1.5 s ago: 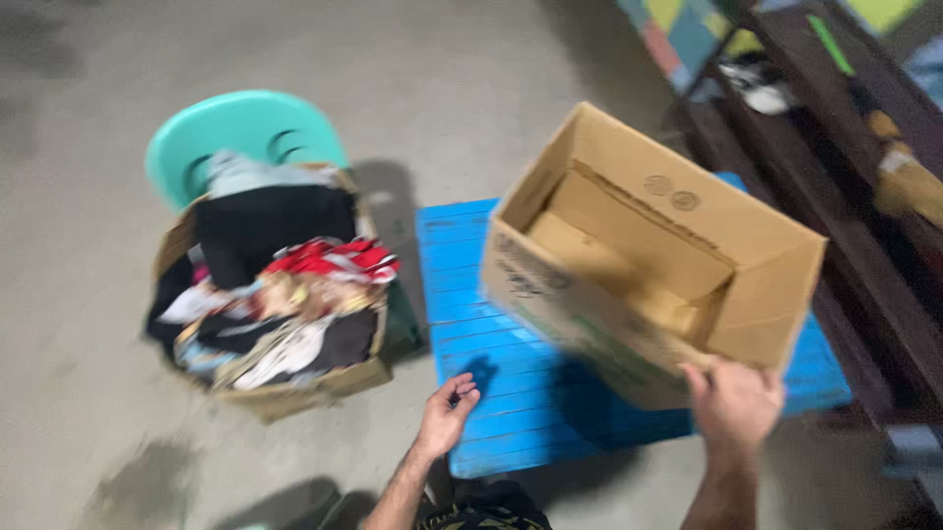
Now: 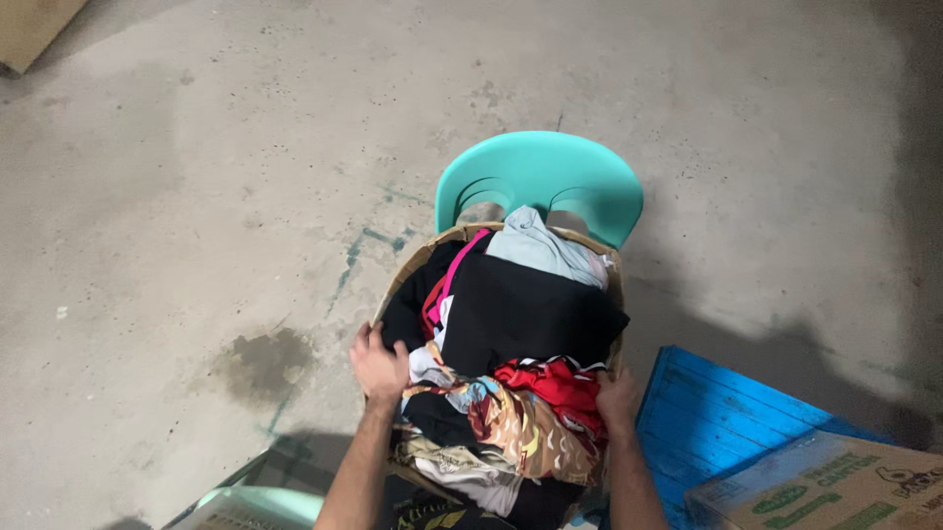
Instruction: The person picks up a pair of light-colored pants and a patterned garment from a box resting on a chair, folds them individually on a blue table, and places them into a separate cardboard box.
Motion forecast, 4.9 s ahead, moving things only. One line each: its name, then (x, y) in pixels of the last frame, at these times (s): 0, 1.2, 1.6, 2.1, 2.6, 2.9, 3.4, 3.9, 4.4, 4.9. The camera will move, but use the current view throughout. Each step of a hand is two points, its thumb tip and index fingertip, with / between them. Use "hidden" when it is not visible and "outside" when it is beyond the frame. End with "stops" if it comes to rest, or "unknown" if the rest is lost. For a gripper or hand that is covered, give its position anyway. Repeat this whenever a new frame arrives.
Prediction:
empty cardboard box with green print: (825, 489) outside outside outside outside outside outside outside outside outside
left hand: (397, 343)/(379, 322) (681, 522)/(697, 491) outside outside outside outside outside outside outside outside
right hand: (596, 365)/(607, 366) outside outside outside outside outside outside (713, 520)/(719, 489) (700, 512)/(714, 481) (742, 496)/(760, 475)

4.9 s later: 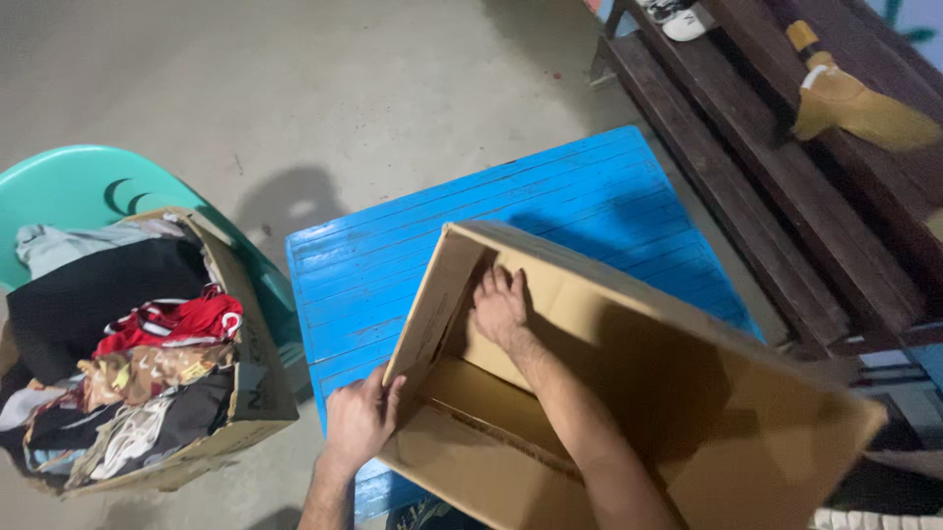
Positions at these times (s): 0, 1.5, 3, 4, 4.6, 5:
empty cardboard box with green print: (611, 386) (622, 378) (607, 363) (597, 341) (583, 277) (592, 267)
left hand: (399, 382)/(391, 365) (405, 382)/(400, 362) (409, 362)/(398, 348) (400, 367)/(398, 340) (443, 327)/(410, 280) (500, 392)/(464, 375)
right hand: (479, 315)/(485, 290) (500, 233)/(505, 217) (496, 354)/(492, 343) (549, 335)/(535, 295) (563, 395)/(602, 383) (580, 380)/(619, 371)

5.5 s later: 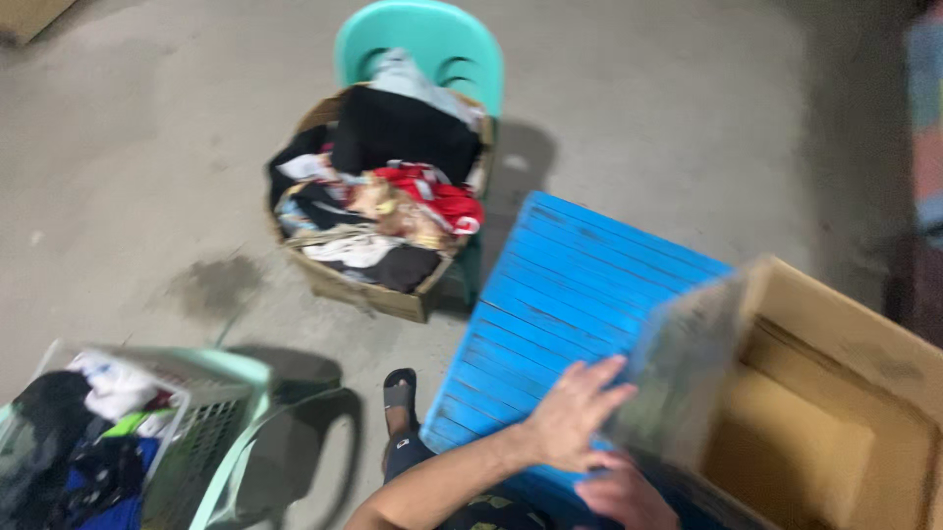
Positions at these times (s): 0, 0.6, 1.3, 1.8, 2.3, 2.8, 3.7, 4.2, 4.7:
tan patterned garment: (398, 211) (398, 211) (372, 207) (412, 211) (373, 227) (433, 342) (523, 490) (381, 412) (351, 433)
left hand: (620, 467)/(631, 390) (377, 331)/(371, 313) (371, 327)/(369, 312) (368, 304)/(365, 290) (360, 266)/(372, 253) (429, 333)/(438, 320) (538, 450)/(545, 435) (407, 377)/(419, 361) (353, 384)/(364, 367)
right hand: (577, 521)/(595, 496) (404, 319)/(406, 282) (417, 260)/(427, 225) (460, 224)/(455, 230) (452, 212)/(436, 214) (534, 361)/(570, 345) (532, 477)/(555, 447) (514, 446)/(570, 420) (423, 412)/(443, 399)

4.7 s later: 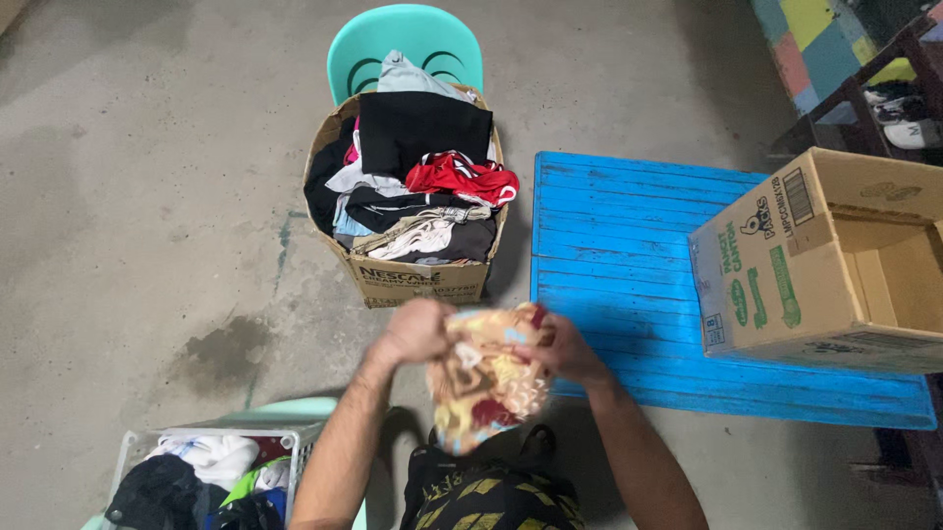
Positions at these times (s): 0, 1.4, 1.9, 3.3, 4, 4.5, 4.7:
tan patterned garment: (486, 371) (546, 358) (536, 313) (438, 93) (406, 230) (389, 229) (389, 229)
light gray-blue pants: (413, 78) (413, 78) (413, 78) (413, 78) (413, 78) (401, 105) (404, 102)
black garment: (423, 125) (423, 125) (423, 125) (423, 125) (423, 125) (438, 144) (449, 146)
left hand: (453, 346)/(453, 332) (487, 345)/(494, 332) (602, 349)/(556, 303) (370, 143)/(356, 98) (434, 244)/(392, 212) (455, 267)/(425, 245) (448, 265)/(423, 247)
right hand: (516, 352)/(524, 339) (586, 338)/(568, 312) (563, 272)/(546, 247) (547, 90)/(548, 53) (460, 158)/(464, 157) (437, 160)/(438, 148) (442, 165)/(445, 145)

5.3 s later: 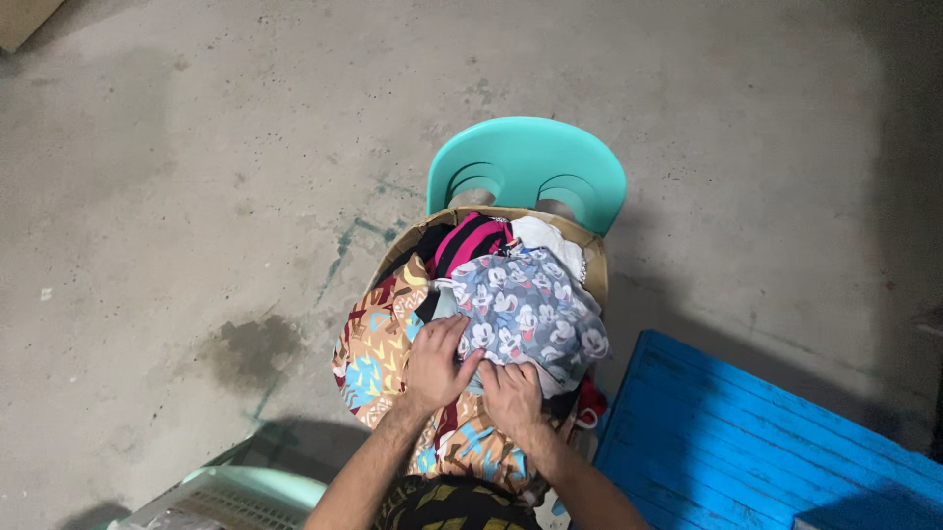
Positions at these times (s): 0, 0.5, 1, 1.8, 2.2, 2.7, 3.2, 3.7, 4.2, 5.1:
light gray-blue pants: (494, 368) (476, 384) (471, 463) outside outside outside outside outside outside outside
black garment: (557, 400) hidden hidden (508, 379) stops
gray Mickey Mouse print garment: (528, 309) (526, 286) stops
left hand: (480, 353)/(463, 318) (471, 384)/(435, 320) (483, 413)/(388, 346) outside/(595, 515) outside outside outside outside outside outside
right hand: (487, 382)/(484, 362) (528, 383)/(511, 372) (618, 442)/(601, 401) outside outside outside outside outside outside outside

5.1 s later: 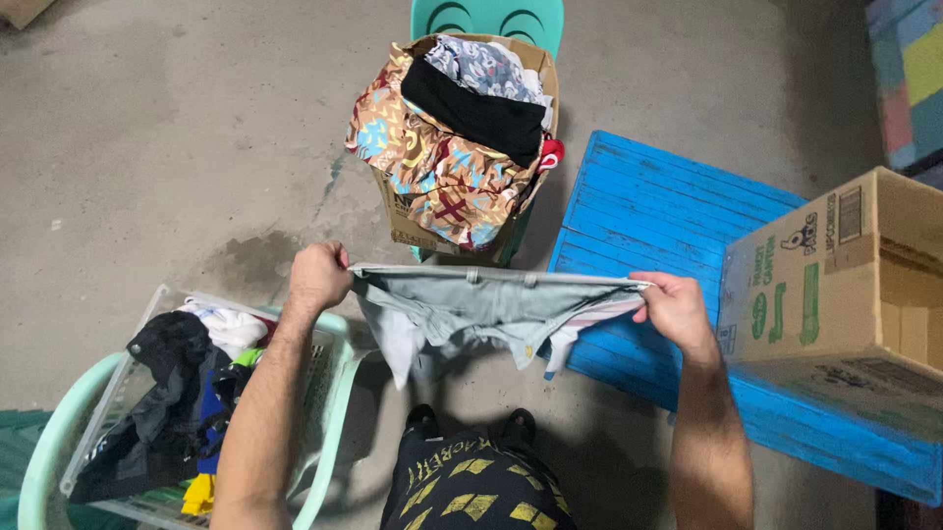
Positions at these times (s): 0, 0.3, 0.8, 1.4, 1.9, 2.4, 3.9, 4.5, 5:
light gray-blue pants: (494, 309) (491, 304) (487, 336) (495, 331) (533, 376) (506, 331) (521, 373) (667, 381) (723, 233)
left hand: (343, 268)/(344, 265) (339, 257)/(332, 260) (330, 368)/(386, 288) (385, 268)/(388, 278) (383, 310)/(434, 291) (532, 269)/(519, 286) (537, 380)/(523, 346) (525, 420)/(527, 404) (525, 389)/(526, 379)
right hand: (646, 288)/(631, 278) (634, 328)/(630, 293) (647, 287)/(633, 279) (620, 273)/(625, 262) (722, 367)/(640, 330) (533, 328)/(560, 299) (547, 334)/(558, 335) (795, 320)/(815, 333) (800, 62)/(905, 13)

